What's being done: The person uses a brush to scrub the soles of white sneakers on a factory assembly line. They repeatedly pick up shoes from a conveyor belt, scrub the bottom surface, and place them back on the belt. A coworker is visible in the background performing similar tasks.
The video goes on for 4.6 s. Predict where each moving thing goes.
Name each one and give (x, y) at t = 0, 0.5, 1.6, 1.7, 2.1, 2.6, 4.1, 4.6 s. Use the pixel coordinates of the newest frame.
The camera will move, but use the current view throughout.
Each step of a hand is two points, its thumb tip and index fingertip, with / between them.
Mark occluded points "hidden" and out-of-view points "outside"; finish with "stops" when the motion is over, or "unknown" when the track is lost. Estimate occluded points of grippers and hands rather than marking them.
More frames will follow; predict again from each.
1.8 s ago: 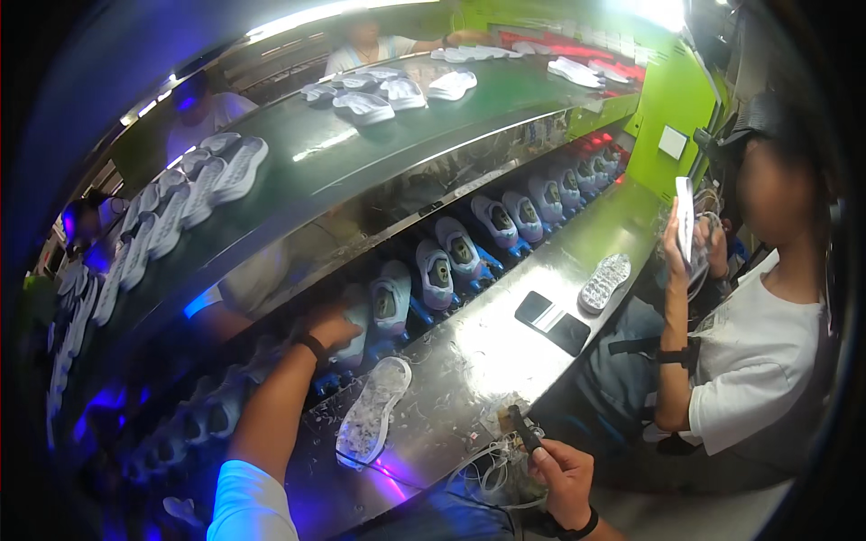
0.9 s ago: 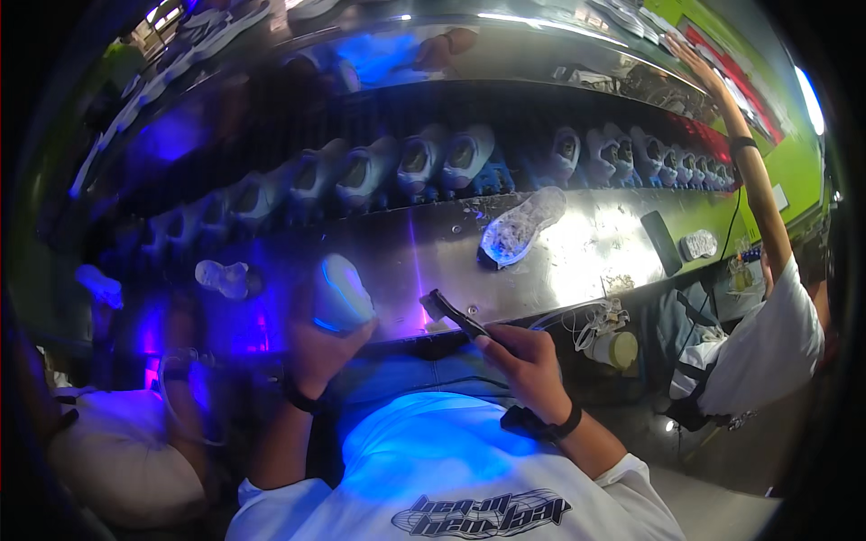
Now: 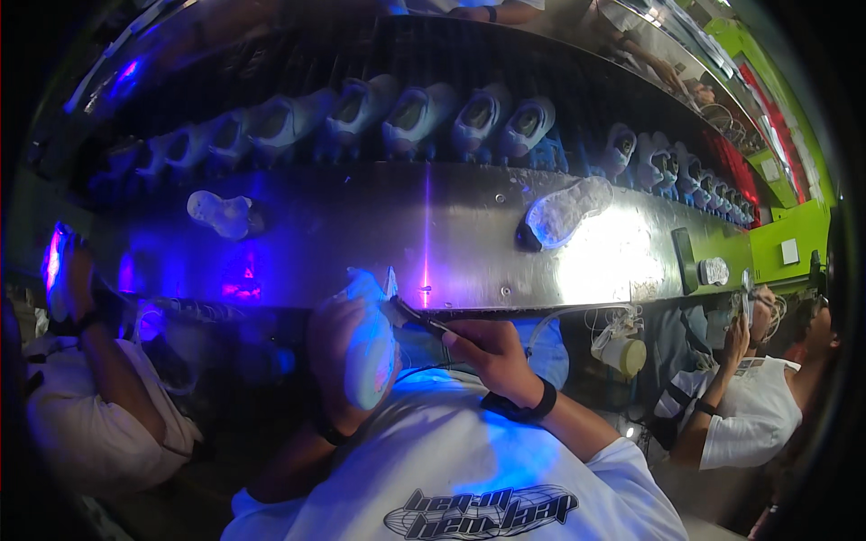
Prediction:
black-handled brush: (422, 322) (427, 333) (472, 281) (456, 272) (421, 267) (433, 271) (470, 297) (485, 301)
white sneaker: (369, 341) (367, 340) (399, 269) (389, 260) (363, 230) (345, 214) (371, 269) (373, 259)
left hand: (393, 346)/(367, 310) (394, 346)/(365, 309) (396, 291)/(397, 236) (393, 288)/(390, 228) (382, 276)/(365, 218) (355, 274)/(329, 192) (363, 275)/(358, 215) (360, 253)/(360, 195)
right hand: (446, 335)/(442, 333) (453, 347)/(455, 356) (503, 302)/(497, 279) (483, 293)/(476, 272) (444, 287)/(438, 266) (449, 289)/(446, 282) (509, 319)/(505, 301) (523, 323)/(517, 305)

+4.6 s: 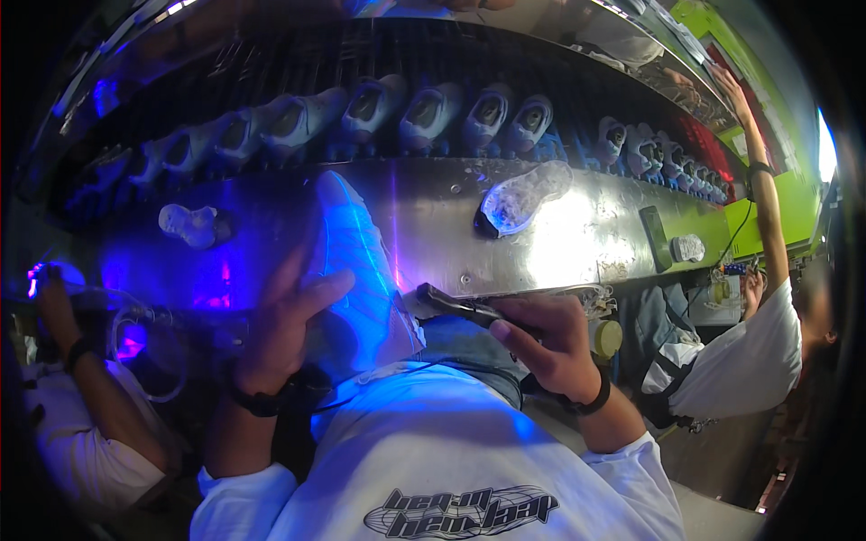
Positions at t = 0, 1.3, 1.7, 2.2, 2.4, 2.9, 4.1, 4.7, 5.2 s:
black-handled brush: (460, 308) (468, 264) (468, 231) (471, 235) (476, 246) (497, 234) (638, 273) (650, 281) (518, 276)
white sneaker: (355, 277) (362, 250) (373, 255) (382, 264) (389, 267) (429, 291) (577, 131) stops
white sneaker: (529, 123) (529, 123) (529, 123) (529, 123) (529, 123) (529, 123) hidden (525, 111) (320, 217)
left hand: (342, 276)/(340, 216) (324, 234)/(332, 213) (332, 251)/(365, 260) (360, 283)/(394, 301) (375, 297)/(399, 309) (379, 258)/(439, 285) (599, 119)/(587, 113) (513, 108)/(502, 97) (320, 244)/(291, 195)
right hand: (495, 328)/(490, 310) (517, 287)/(515, 266) (523, 252)/(521, 222) (512, 249)/(505, 228) (510, 257)/(503, 239) (529, 252)/(523, 248) (641, 296)/(627, 285) (654, 312)/(635, 293) (532, 311)/(521, 298)

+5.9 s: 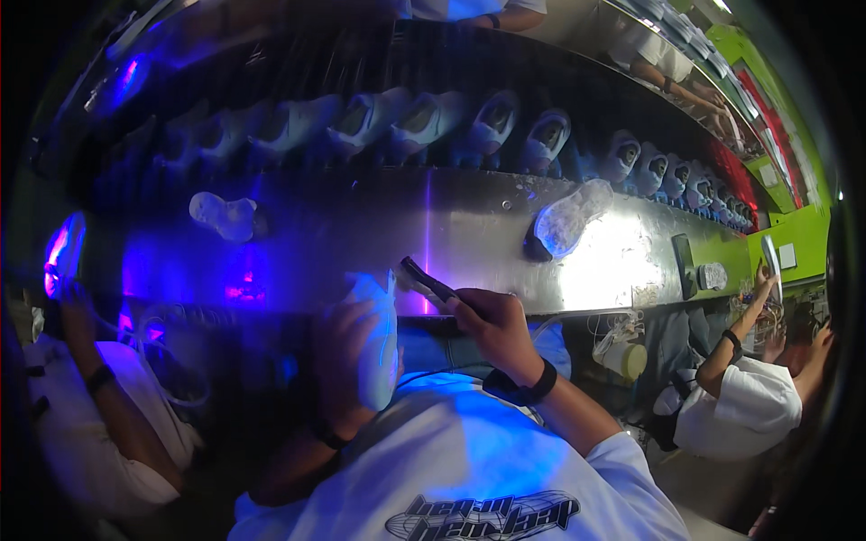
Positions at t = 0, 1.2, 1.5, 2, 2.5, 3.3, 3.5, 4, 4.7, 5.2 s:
black-handled brush: (432, 285) (432, 351) (453, 351) (466, 290) (422, 260) (431, 260) (424, 261) (439, 278) (452, 303) (444, 248)
white sneaker: (375, 341) (373, 335) (383, 313) (399, 273) (366, 232) (342, 255) (359, 282) (362, 283) (345, 258) (356, 267)
left hand: (395, 352)/(377, 314) (388, 336)/(372, 303) (402, 321)/(386, 276) (390, 292)/(389, 240) (377, 274)/(366, 219) (352, 283)/(317, 203) (360, 306)/(338, 230) (364, 311)/(360, 248) (329, 238)/(336, 222) (324, 252)/(346, 247)
right hand: (453, 304)/(453, 308) (459, 368)/(455, 362) (473, 369)/(469, 352) (500, 307)/(497, 285) (446, 279)/(441, 261) (453, 281)/(452, 276) (454, 283)/(456, 271) (471, 300)/(472, 285) (499, 327)/(502, 305) (515, 266)/(509, 235)

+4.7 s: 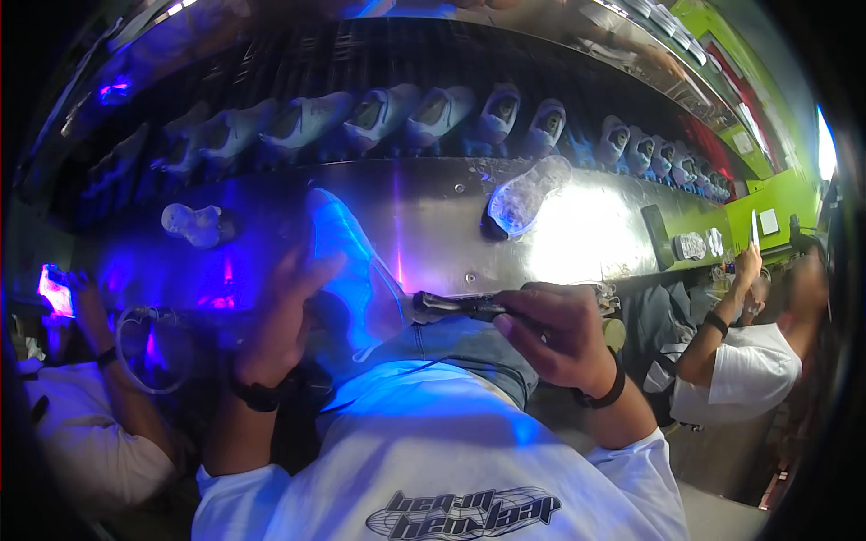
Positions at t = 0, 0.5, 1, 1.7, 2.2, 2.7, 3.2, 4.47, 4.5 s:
black-handled brush: (457, 307) (451, 264) (469, 253) (529, 251) (628, 278) (614, 281) (614, 293) (373, 294) (373, 298)
white sneaker: (355, 275) (362, 277) (373, 279) (457, 281) (630, 144) (581, 135) stops
white sneaker: (545, 127) (545, 127) (545, 127) (545, 127) (531, 125) (514, 124) (495, 122) (323, 337) (325, 338)
left hand: (336, 256)/(339, 236) (330, 266)/(348, 255) (348, 280)/(383, 307) (431, 255)/(467, 279) (619, 143)/(602, 121) (591, 115)/(585, 108) (498, 90)/(497, 94) (342, 346)/(314, 319) (342, 346)/(313, 319)
right hand: (501, 327)/(502, 307) (515, 277)/(510, 250) (514, 267)/(512, 239) (556, 276)/(552, 263) (630, 294)/(623, 288) (619, 298)/(610, 296) (616, 314)/(609, 307) (391, 307)/(394, 311) (391, 312)/(394, 316)

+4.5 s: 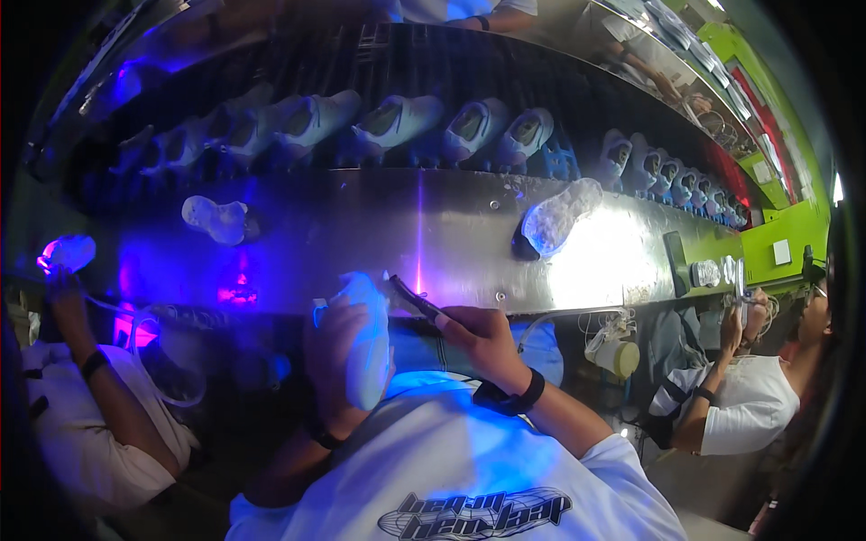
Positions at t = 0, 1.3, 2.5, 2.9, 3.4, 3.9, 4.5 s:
black-handled brush: (419, 303) (487, 324) (419, 284) (423, 261) (425, 270) (420, 327) (419, 287)
white sneaker: (364, 341) (415, 303) (341, 230) (355, 276) (364, 308) (335, 285) (339, 281)
left hand: (384, 350)/(364, 316) (410, 312)/(408, 258) (351, 281)/(325, 198) (343, 283)/(315, 221) (352, 321)/(339, 249) (309, 279)/(306, 229) (307, 286)/(309, 247)
right hand: (439, 318)/(439, 324) (514, 349)/(513, 329) (433, 300)/(433, 290) (444, 286)/(444, 277) (451, 297)/(454, 284) (455, 343)/(451, 327) (469, 311)/(469, 290)

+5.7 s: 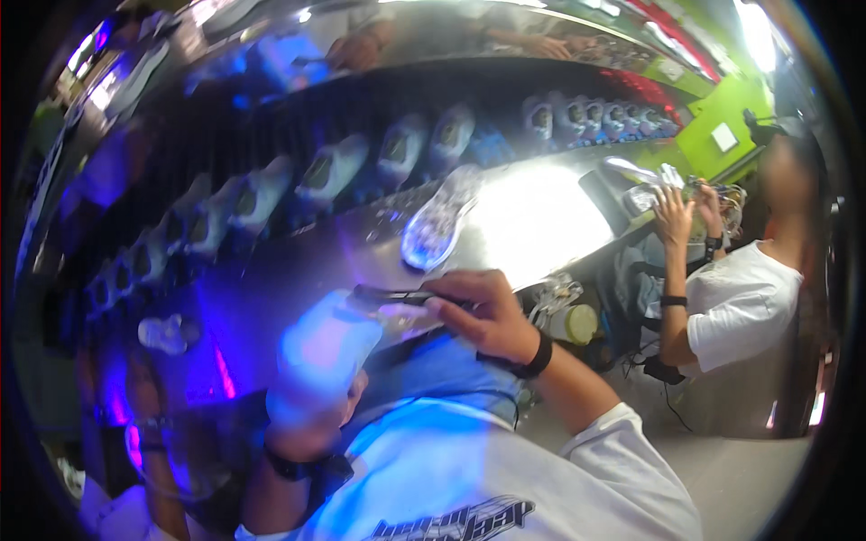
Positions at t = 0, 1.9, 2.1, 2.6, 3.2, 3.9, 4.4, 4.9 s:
black-handled brush: (395, 296) (540, 285) (469, 305) (324, 339) (311, 373) (321, 406) (330, 397) (303, 346)
white sneaker: (325, 358) (456, 131) stops
white sneaker: (452, 137) (361, 172) (279, 278) (257, 389) (269, 410) (265, 412) (275, 384) (261, 351)
left hand: (307, 349)/(351, 361) (342, 155)/(352, 148) (281, 281)/(267, 246) (283, 393)/(234, 362) (292, 413)/(255, 398) (277, 410)/(250, 389) (279, 390)/(244, 355) (263, 369)/(233, 330)
right hand: (433, 305)/(428, 290) (556, 314)/(546, 304) (487, 332)/(481, 332) (345, 354)/(354, 356) (327, 380)/(329, 376) (339, 414)/(340, 411) (353, 412)/(346, 392) (331, 355)/(320, 337)

